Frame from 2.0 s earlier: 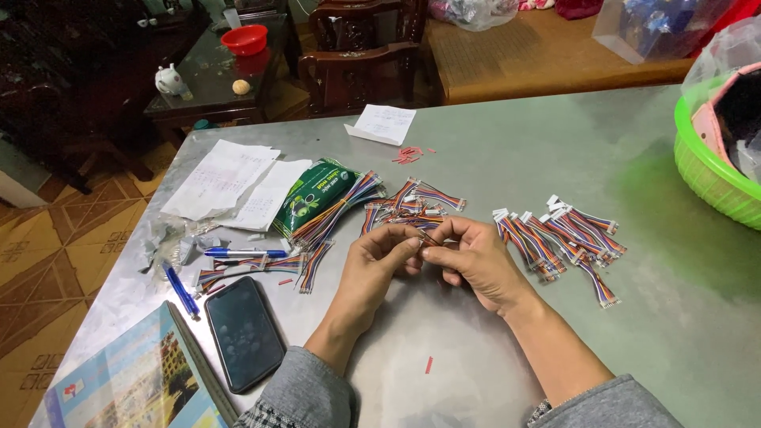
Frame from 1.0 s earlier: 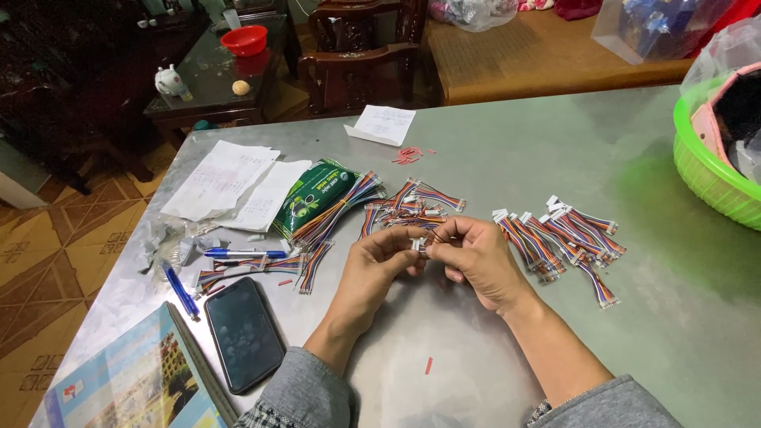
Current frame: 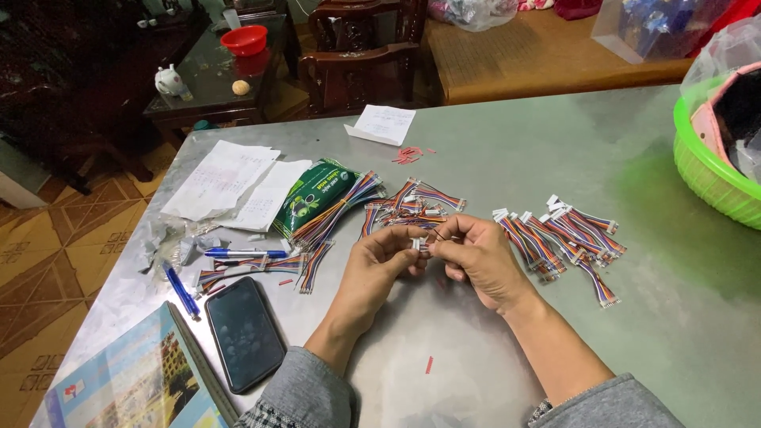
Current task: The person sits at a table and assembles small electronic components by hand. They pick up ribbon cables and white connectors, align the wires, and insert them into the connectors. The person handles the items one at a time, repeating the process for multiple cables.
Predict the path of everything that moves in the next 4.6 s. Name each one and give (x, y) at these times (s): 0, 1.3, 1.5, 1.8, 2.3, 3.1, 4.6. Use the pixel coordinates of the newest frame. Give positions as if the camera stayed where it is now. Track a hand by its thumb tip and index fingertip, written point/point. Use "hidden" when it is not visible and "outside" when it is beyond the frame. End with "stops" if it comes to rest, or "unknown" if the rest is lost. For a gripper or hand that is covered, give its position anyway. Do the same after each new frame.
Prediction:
left hand: (419, 252)/(425, 233) (418, 240)/(422, 237) (421, 242)/(427, 234) (416, 246)/(421, 228) (414, 245)/(422, 231) (415, 248)/(422, 234) (375, 248)/(383, 224)
right hand: (426, 249)/(435, 246) (416, 253)/(430, 248) (426, 245)/(437, 244) (428, 250)/(435, 246) (427, 250)/(433, 248) (428, 247)/(436, 246) (466, 222)/(464, 205)

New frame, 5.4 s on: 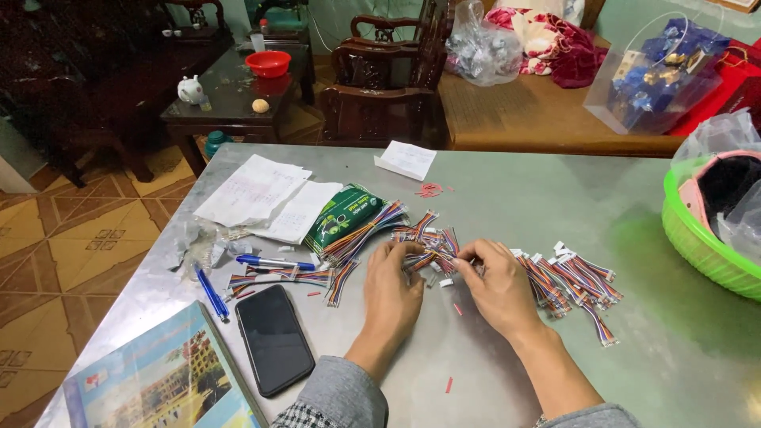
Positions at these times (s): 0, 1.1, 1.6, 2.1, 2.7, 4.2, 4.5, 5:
multicolored ribbon cable: (436, 257) (464, 267) (472, 253) (458, 252) (459, 266) (463, 267) (465, 263) (469, 263)
left hand: (417, 280)/(421, 253) (439, 258)/(435, 248) (442, 277)/(447, 267) (449, 277)/(452, 281) (443, 288)/(445, 289) (463, 294)/(458, 303) (460, 283)/(457, 287) (447, 267)/(453, 267)
right hand: (455, 262)/(459, 261) (457, 274)/(453, 263) (470, 251)/(458, 249) (442, 264)/(447, 268) (451, 262)/(453, 261) (452, 263)/(454, 267) (450, 262)/(454, 264) (463, 250)/(463, 252)

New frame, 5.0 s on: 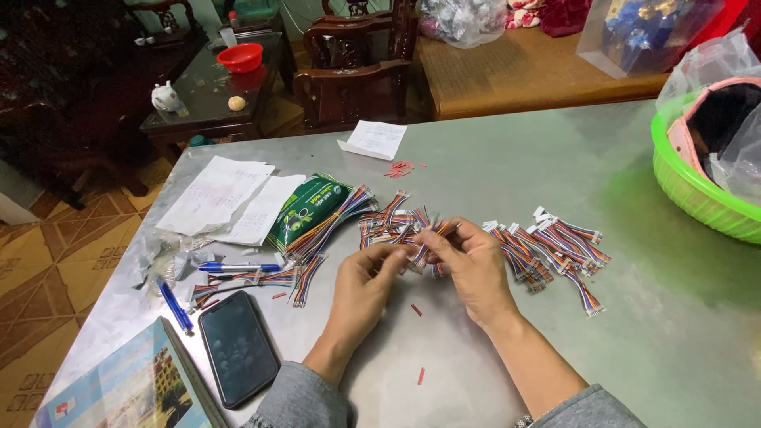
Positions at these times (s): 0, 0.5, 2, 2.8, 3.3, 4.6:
small white connector: hidden hidden (400, 245) (406, 252) (412, 255) (412, 257)
left hand: (408, 251)/(416, 250) (407, 277)/(403, 269) (396, 248)/(402, 232) (398, 249)/(404, 241) (406, 252)/(411, 240) (406, 251)/(410, 243)
right hand: (421, 231)/(424, 232) (425, 237)/(429, 239) (409, 259)/(415, 257) stops

